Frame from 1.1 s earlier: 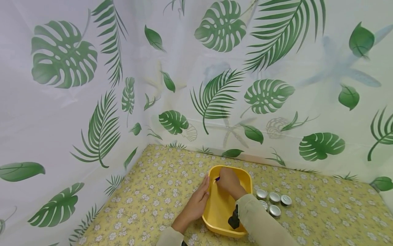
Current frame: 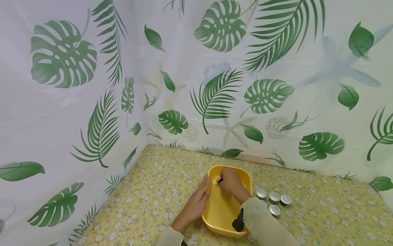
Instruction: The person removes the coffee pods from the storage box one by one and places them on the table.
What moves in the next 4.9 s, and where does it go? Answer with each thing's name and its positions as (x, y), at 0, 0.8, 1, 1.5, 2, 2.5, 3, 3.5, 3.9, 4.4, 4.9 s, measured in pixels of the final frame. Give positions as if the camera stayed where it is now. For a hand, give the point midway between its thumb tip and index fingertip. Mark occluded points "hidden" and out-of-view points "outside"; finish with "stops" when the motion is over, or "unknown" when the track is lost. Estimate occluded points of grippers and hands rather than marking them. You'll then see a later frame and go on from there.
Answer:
purple coffee pod with silver lid: (220, 180) (220, 176) (220, 175) (221, 175) (224, 177) (227, 182) (232, 186) (237, 190) (243, 197) (250, 202) (254, 206)
right hand: (226, 178) (225, 172) (225, 172) (225, 171) (226, 173) (228, 179) (233, 181) (238, 186) (243, 191) (249, 196) (253, 199)

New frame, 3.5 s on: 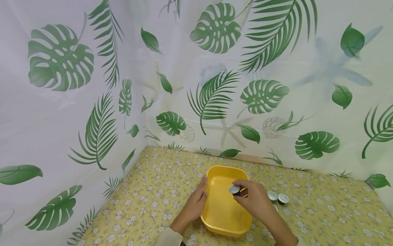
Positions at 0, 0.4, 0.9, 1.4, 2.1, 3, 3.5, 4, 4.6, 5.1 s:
purple coffee pod with silver lid: (235, 190) (241, 197) (248, 201) (252, 205) (269, 208) (286, 211) (290, 214) (288, 214) (285, 213) (285, 212)
right hand: (236, 186) (241, 191) (247, 195) (251, 199) (265, 201) (283, 205) (286, 207) (284, 209) (281, 207) (282, 205)

